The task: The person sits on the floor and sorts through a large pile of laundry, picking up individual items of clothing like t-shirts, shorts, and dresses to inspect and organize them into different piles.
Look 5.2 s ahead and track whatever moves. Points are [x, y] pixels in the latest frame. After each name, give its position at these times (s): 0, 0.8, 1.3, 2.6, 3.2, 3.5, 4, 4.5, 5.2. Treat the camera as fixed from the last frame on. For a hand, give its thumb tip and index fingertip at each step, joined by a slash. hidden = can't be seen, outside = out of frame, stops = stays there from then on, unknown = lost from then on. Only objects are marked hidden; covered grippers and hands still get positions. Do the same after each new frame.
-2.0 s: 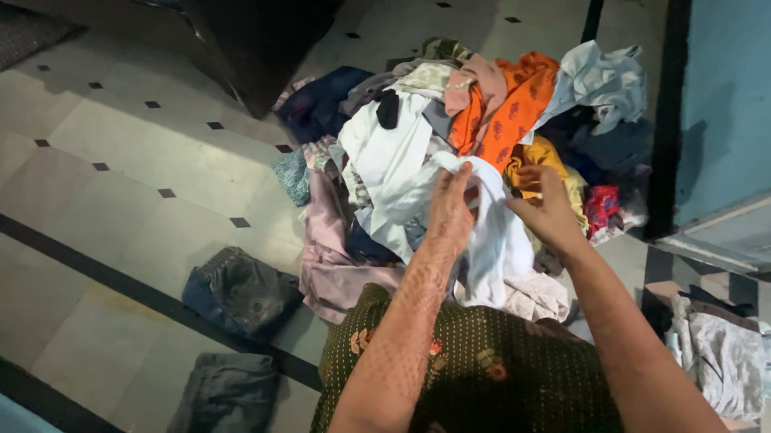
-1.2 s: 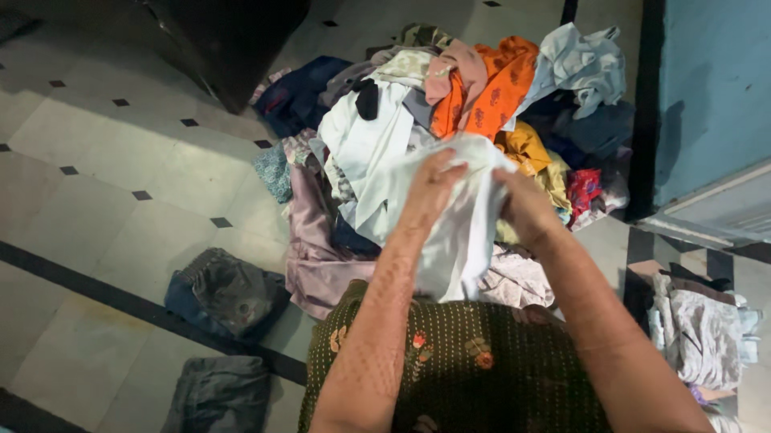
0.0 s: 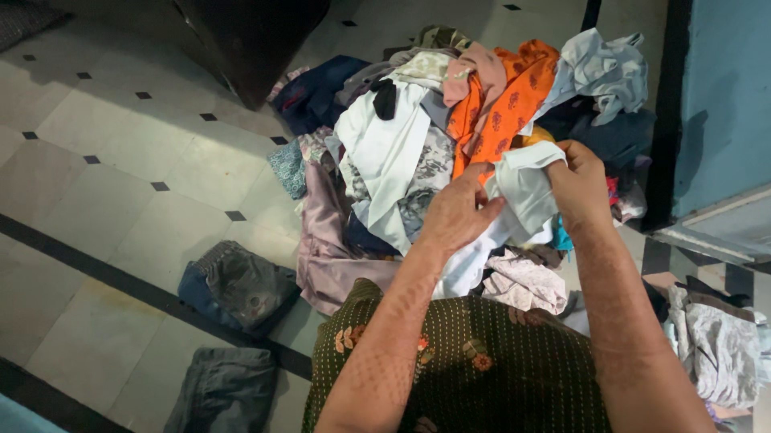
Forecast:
white undershirt: [512, 198] [483, 215] [484, 227] [481, 198] [484, 196] [474, 192] [489, 223] [491, 217] [483, 218]
left hand: [501, 206]/[486, 173] [448, 193]/[445, 191] [487, 204]/[473, 159] [384, 171]/[384, 162] [328, 133]/[321, 129] [316, 109]/[320, 126] [365, 138]/[368, 152] [479, 144]/[480, 143] [484, 139]/[488, 140]
right hand: [545, 156]/[541, 153] [538, 165]/[524, 151] [498, 154]/[502, 150] [600, 127]/[602, 117] [659, 164]/[658, 143] [688, 160]/[687, 153] [636, 163]/[637, 158] [506, 143]/[512, 139] [495, 145]/[499, 140]

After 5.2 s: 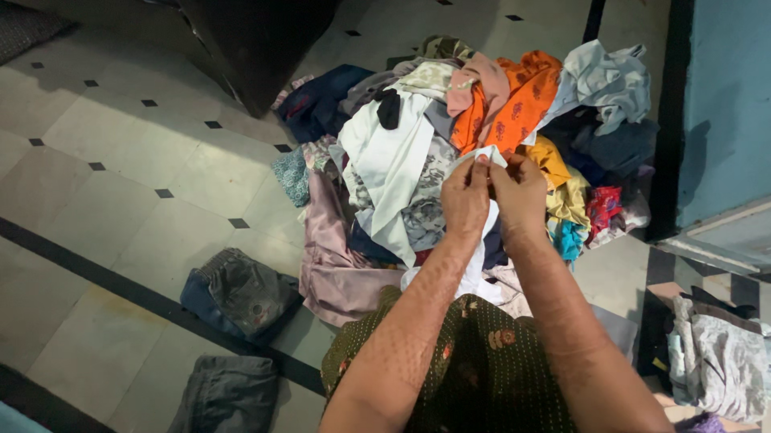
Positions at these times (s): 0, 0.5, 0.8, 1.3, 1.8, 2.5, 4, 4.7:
white undershirt: [482, 235] [491, 237] [488, 240] [485, 255] [482, 259] [490, 231] [553, 195] [591, 198]
left hand: [483, 157]/[487, 158] [487, 161]/[490, 152] [485, 159]/[491, 154] [494, 161]/[490, 151] [501, 170]/[495, 149] [488, 169]/[488, 158] [492, 245]/[486, 235] [501, 244]/[495, 232]
right hand: [494, 163]/[498, 158] [504, 160]/[500, 154] [508, 156]/[505, 150] [517, 156]/[514, 150] [510, 163]/[504, 150] [501, 179]/[511, 169] [624, 127]/[625, 132] [676, 117]/[677, 120]

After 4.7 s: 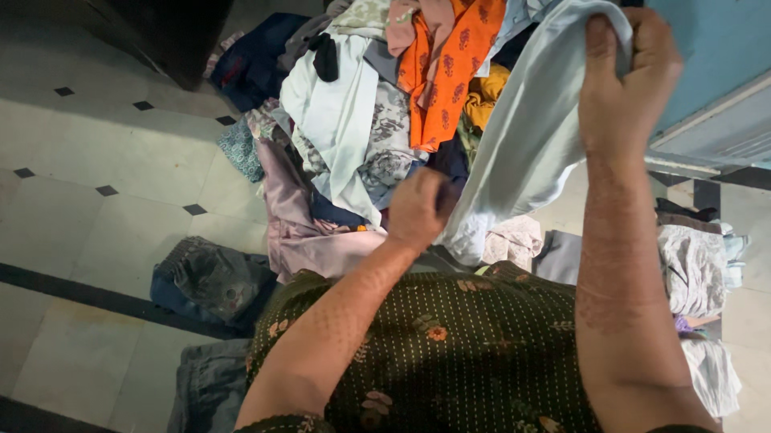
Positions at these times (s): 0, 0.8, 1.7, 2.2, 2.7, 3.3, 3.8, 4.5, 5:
white undershirt: [526, 132] [520, 143] [433, 127] [470, 197] [468, 164] [506, 159] [480, 137] [530, 129] [422, 159]
left hand: [452, 194]/[444, 183] [463, 191]/[461, 179] [447, 132]/[445, 126] [465, 176]/[458, 167] [401, 120]/[395, 102] [441, 166]/[443, 172] [429, 119]/[426, 97] [490, 142]/[500, 119] [348, 130]/[344, 115]
right hand: [602, 23]/[605, 26] [567, 51]/[575, 57] [517, 115]/[505, 114] [520, 115]/[472, 123] [533, 111]/[526, 104] [548, 102]/[563, 72] [561, 95]/[553, 78] [613, 86]/[602, 74] [492, 60]/[479, 49]

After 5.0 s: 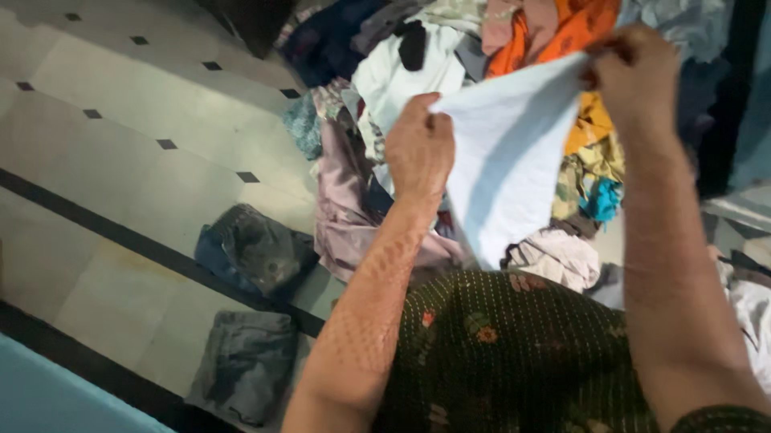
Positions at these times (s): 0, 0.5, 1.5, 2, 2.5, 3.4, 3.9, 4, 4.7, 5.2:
white undershirt: [506, 156] [430, 43] [483, 118] [411, 105] [429, 123] [323, 280] [237, 378] [241, 375] [238, 407] [238, 407]
dusty pink satin garment: [349, 223] [349, 223] [349, 223] [349, 223] [349, 223] [349, 223] [349, 223] [349, 223] [349, 223] [335, 254]
left hand: [438, 114]/[436, 97] [510, 107]/[510, 74] [499, 175]/[475, 129] [456, 149]/[441, 143] [443, 168]/[455, 169] [333, 263]/[346, 253] [246, 382]/[244, 370] [254, 386]/[243, 389] [349, 277]/[343, 276] [371, 240]/[365, 242]
right hand: [605, 59]/[593, 45] outside [559, 111]/[555, 102] [423, 92]/[425, 68] [450, 128]/[458, 133] [374, 316]/[356, 295] [345, 393]/[322, 366] [355, 375]/[335, 353] [368, 291]/[358, 264] [383, 262]/[375, 239]

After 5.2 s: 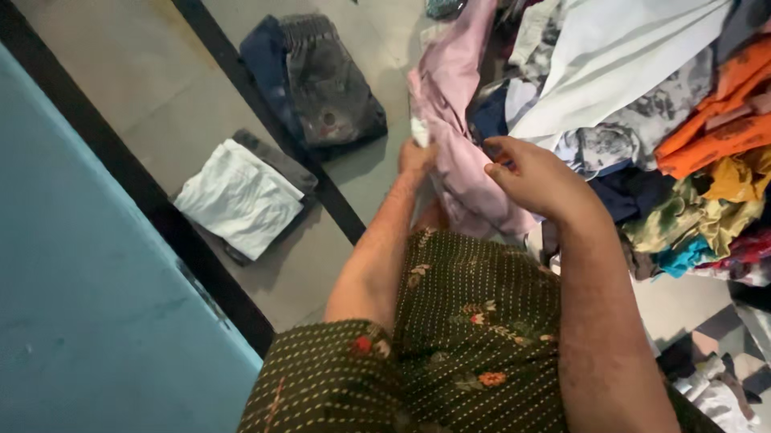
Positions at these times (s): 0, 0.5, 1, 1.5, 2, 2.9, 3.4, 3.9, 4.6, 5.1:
dusty pink satin garment: [458, 132] [645, 223] outside outside outside outside outside outside outside outside
left hand: [436, 145]/[425, 143] [622, 226]/[616, 223] [755, 241]/[763, 238] [676, 222]/[669, 210] [718, 222]/[731, 219] [722, 219]/[724, 223] [669, 214]/[703, 195] [618, 264]/[673, 251] [708, 293]/[717, 280] [750, 231]/[770, 241]
right hand: [489, 174]/[489, 146] [676, 161]/[635, 155] outside [770, 335]/[762, 311] [753, 263]/outside [731, 263]/[738, 241] outside outside outside outside

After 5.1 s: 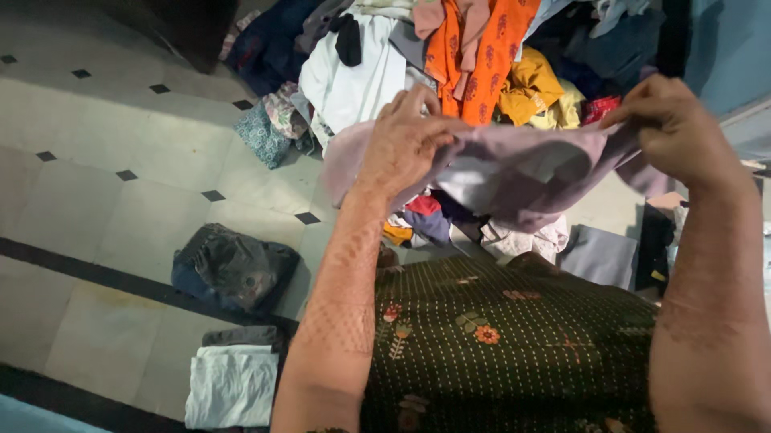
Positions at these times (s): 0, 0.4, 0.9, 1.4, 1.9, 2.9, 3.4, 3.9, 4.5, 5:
dusty pink satin garment: [512, 166] [497, 194] [511, 194] [505, 192] [500, 174] [499, 184] [508, 178] [502, 138] [521, 131] [519, 123]
left hand: [452, 139]/[467, 134] [472, 179]/[483, 177] [512, 162]/[522, 142] [497, 145]/[517, 123] [485, 146]/[494, 115] [492, 161]/[495, 137] [506, 147]/[500, 127] [453, 138]/[444, 114] [464, 159]/[484, 144] [493, 143]/[468, 131]
right hand: [650, 138]/[605, 128] [567, 156]/[557, 162] [530, 142]/[533, 129] [516, 135]/[525, 111] [519, 156]/[514, 117] [505, 171]/[484, 124] [531, 125]/[519, 106] [579, 79]/[564, 65] [596, 76]/[578, 57] [587, 74]/[572, 59]

